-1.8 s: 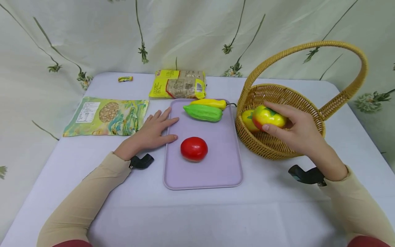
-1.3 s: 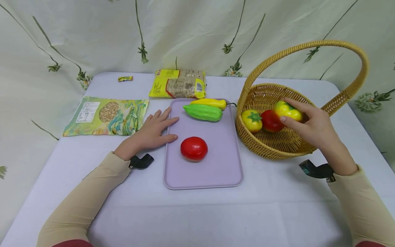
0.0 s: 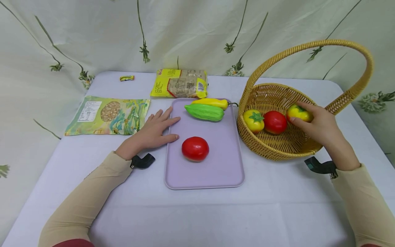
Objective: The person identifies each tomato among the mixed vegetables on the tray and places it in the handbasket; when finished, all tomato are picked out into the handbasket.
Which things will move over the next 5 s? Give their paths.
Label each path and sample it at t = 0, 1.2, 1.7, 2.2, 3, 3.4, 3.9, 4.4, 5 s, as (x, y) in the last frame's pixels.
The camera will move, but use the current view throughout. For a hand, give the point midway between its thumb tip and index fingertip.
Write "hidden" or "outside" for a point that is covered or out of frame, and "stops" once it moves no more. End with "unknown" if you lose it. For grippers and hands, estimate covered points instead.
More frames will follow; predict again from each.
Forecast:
yellow tomato: (299, 115) (296, 116) (294, 115) (295, 116) (299, 126) stops
right hand: (284, 109) (281, 111) (281, 111) (282, 109) (288, 107) (290, 105) (278, 106) (245, 117) (199, 138)

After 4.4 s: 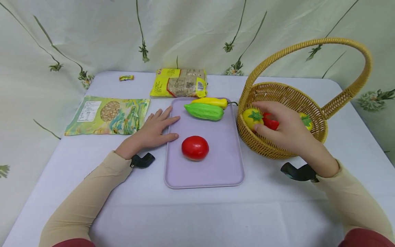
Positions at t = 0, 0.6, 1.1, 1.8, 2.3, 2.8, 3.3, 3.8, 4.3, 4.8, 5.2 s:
right hand: (245, 116) (199, 137) (187, 141) (185, 148) (185, 148) (185, 147) (184, 147) (184, 148) (186, 146) stops

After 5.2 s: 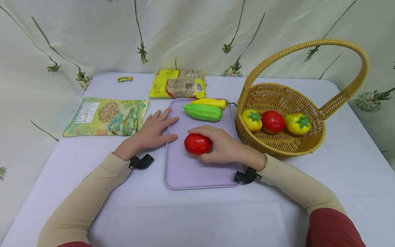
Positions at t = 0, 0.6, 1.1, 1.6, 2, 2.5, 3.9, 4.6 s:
red tomato: (197, 143) (197, 140) (198, 139) (202, 134) (219, 128) (249, 120) (275, 119) (277, 123)
right hand: (186, 144) (187, 141) (187, 140) (190, 135) (206, 130) (235, 120) (263, 118) (266, 121)

